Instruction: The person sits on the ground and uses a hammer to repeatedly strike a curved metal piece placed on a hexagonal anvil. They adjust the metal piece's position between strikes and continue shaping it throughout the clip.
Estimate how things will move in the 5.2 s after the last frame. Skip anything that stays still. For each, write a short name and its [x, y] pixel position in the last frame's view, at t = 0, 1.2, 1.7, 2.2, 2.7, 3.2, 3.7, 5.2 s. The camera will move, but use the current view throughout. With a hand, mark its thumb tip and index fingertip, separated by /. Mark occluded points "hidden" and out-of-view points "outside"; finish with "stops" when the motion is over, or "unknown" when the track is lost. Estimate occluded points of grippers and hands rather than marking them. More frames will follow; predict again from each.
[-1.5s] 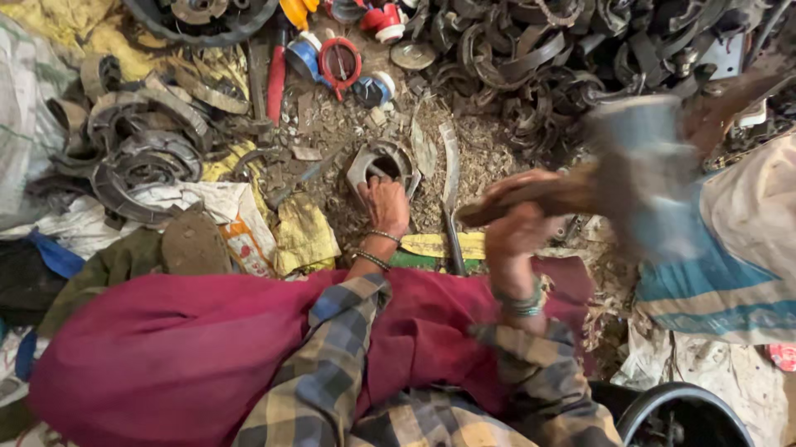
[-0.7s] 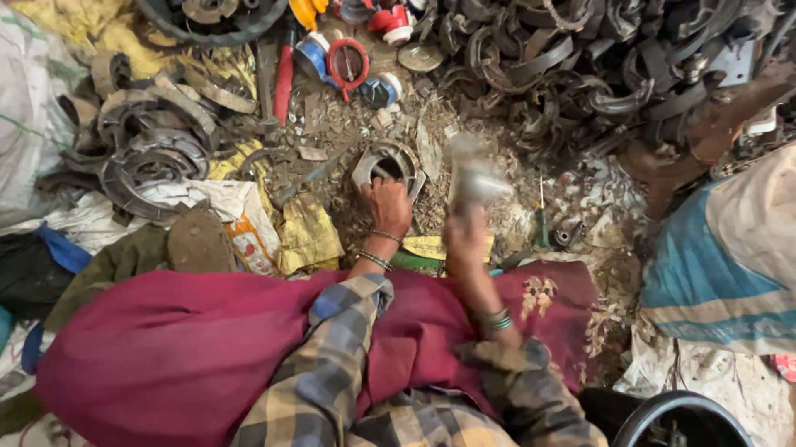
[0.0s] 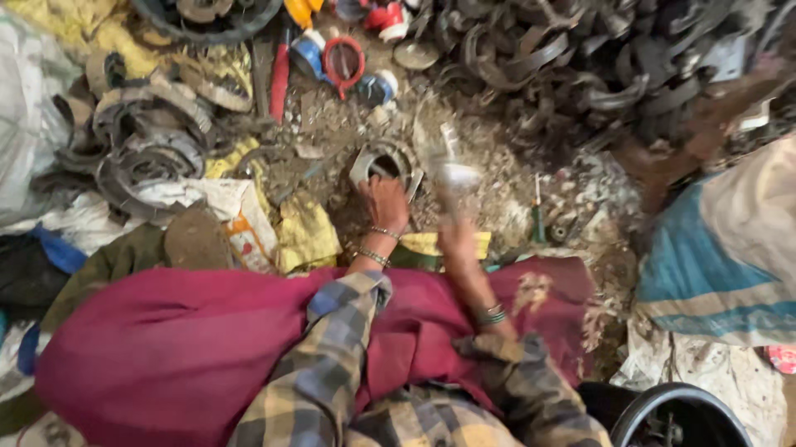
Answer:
wooden-handled hammer: [453, 196] [482, 199] [496, 219] [496, 218] [492, 216] [520, 222] [513, 182] [512, 193]
curved metal brake shoe: [398, 159] [392, 153] [381, 150] [397, 190] [400, 185] [397, 181] [399, 168] [401, 171]
left hand: [397, 191]/[398, 195] [396, 193]/[390, 185] [370, 146]/[365, 154] [386, 158]/[370, 179] [406, 205]/[390, 175] [393, 215]/[384, 196] [403, 195]/[392, 176] [390, 203]/[385, 180]
right hand: [438, 212]/[443, 215] [480, 206]/[465, 223] [497, 210]/[510, 210] [464, 217]/[472, 209] [475, 217]/[505, 217] [522, 208]/[516, 212] [511, 193]/[520, 191] [461, 236]/[466, 232]

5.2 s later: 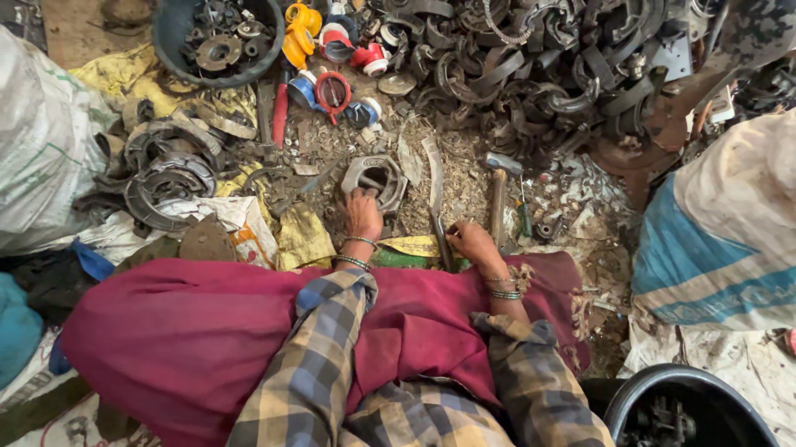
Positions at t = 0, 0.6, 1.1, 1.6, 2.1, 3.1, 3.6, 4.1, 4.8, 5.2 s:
wooden-handled hammer: [499, 196] [499, 196] [499, 196] [499, 196] [499, 196] [498, 192] [498, 198] [503, 196] [416, 208] [483, 164]
left hand: [381, 210]/[375, 190] [383, 166]/[363, 141] [198, 281]/[192, 222] [316, 203]/[348, 144] [364, 397]/[408, 385] [377, 261]/[367, 236] [378, 227]/[370, 198] [372, 216]/[377, 202] [374, 224]/[372, 223] [381, 217]/[381, 214]
right hand: [449, 236]/[454, 234] [458, 248]/[467, 249] [466, 278]/[473, 277] [465, 283]/[472, 286] [487, 304]/[493, 309] [479, 221]/[502, 202] [488, 217]/[509, 210] [485, 211]/[500, 211] [410, 218]/[423, 212] [451, 177]/[459, 163]

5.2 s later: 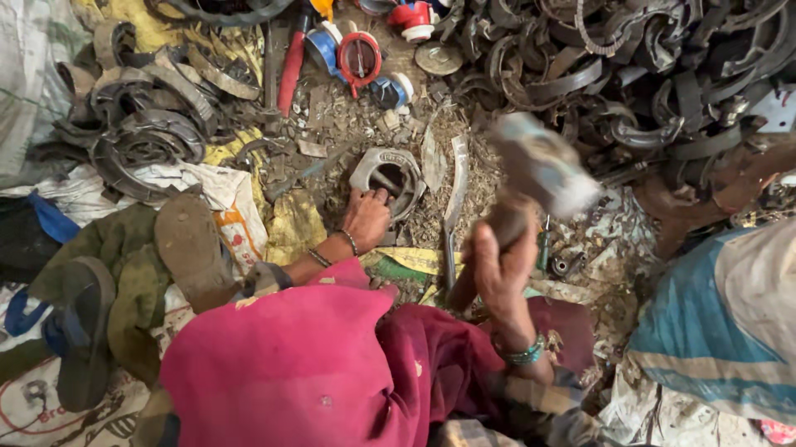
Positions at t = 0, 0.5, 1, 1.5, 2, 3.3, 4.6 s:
wooden-handled hammer: [520, 205] [469, 209] [435, 220] [521, 208] [625, 176] [619, 172] [509, 203]
right hand: [481, 230]/[495, 212] [454, 233]/[468, 225] [423, 235]/[441, 223] [474, 214]/[485, 204] [544, 202]/[571, 182] [553, 201]/[563, 193] [491, 225]/[502, 220]

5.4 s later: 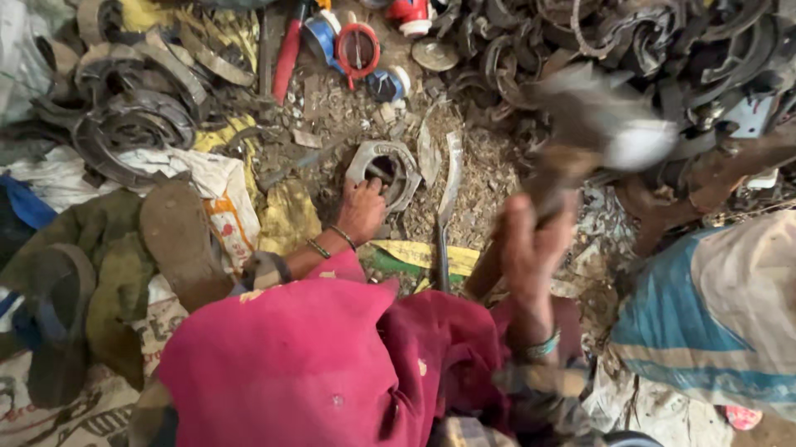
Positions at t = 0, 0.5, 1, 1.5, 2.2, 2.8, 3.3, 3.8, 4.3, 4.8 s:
wooden-handled hammer: [566, 164] [448, 209] [473, 192] [647, 160] [692, 195] [622, 186] [459, 211] [444, 221] [581, 201] [459, 210]
curved metal brake shoe: [400, 178] [402, 175] [406, 171] [403, 176] [405, 174] [409, 171] [403, 166] [405, 172] [404, 175] [419, 180]
left hand: [380, 205]/[378, 202] [378, 205]/[378, 199] [383, 204]/[381, 202] [388, 204]/[386, 198] [386, 201]/[385, 197] [384, 202]/[384, 197] [383, 207]/[385, 192] [382, 203]/[385, 195] [383, 210]/[385, 202] [393, 210]/[397, 200]
right hand: [518, 199]/[531, 190] [434, 241]/[446, 233] [445, 214]/[450, 210] [557, 197]/[581, 184] [584, 210]/[611, 192] [537, 217]/[547, 211] [443, 246]/[452, 249] [437, 245]/[444, 244] [508, 231]/[528, 219] [444, 244]/[459, 234]

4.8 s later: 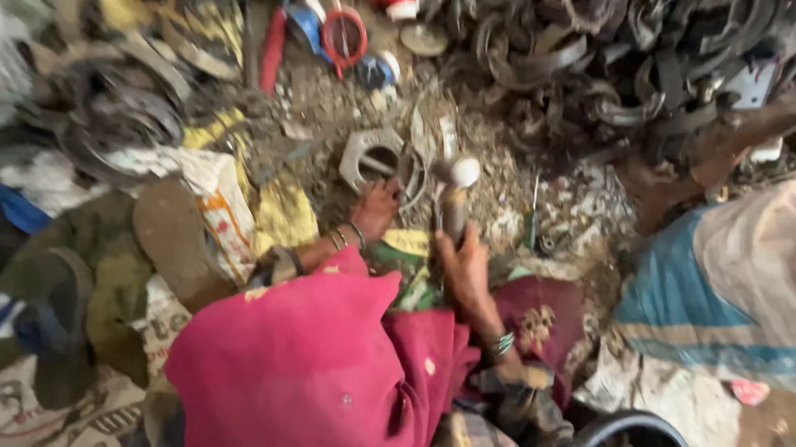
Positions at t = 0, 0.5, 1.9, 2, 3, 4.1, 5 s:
wooden-handled hammer: [454, 206] [484, 214] [431, 221] [436, 216] [551, 198] [449, 209] [541, 216]
curved metal brake shoe: [414, 178] [407, 173] [395, 174] [391, 167] [393, 171] stops
left hand: [389, 209]/[393, 199] [378, 208]/[397, 191] [379, 210]/[379, 204] [375, 212]/[372, 206] [377, 214]/[383, 199] [369, 224]/[369, 216] [372, 210]/[372, 203]
right hand: [440, 240]/[455, 230] [447, 237]/[458, 227] [421, 241]/[433, 241] [425, 239]/[439, 232] [491, 217]/[511, 202] [432, 247]/[445, 243] [472, 234]/[493, 224]

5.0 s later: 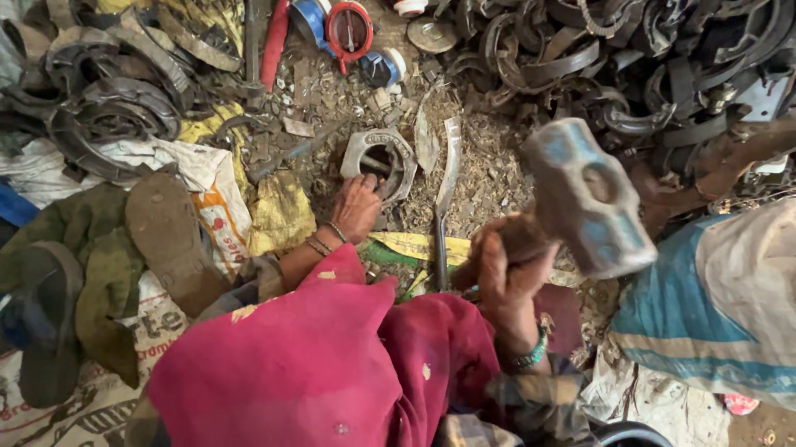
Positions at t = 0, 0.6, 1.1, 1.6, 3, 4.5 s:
wooden-handled hammer: [553, 221] [579, 202] [460, 199] [430, 205] [512, 190] [502, 212]
curved metal brake shoe: [398, 169] [404, 173] [398, 166] [400, 171] [391, 178] [404, 214]
left hand: [375, 205]/[375, 197] [377, 207]/[378, 201] [378, 203]/[382, 194] [377, 206]/[378, 201] [367, 208]/[367, 204] [394, 235]/[404, 197]
right hand: [480, 237]/[502, 228] [518, 228]/[528, 221] [442, 233]/[457, 226] [430, 231]/[442, 229] [495, 210]/[513, 205] [432, 250]/[451, 237]

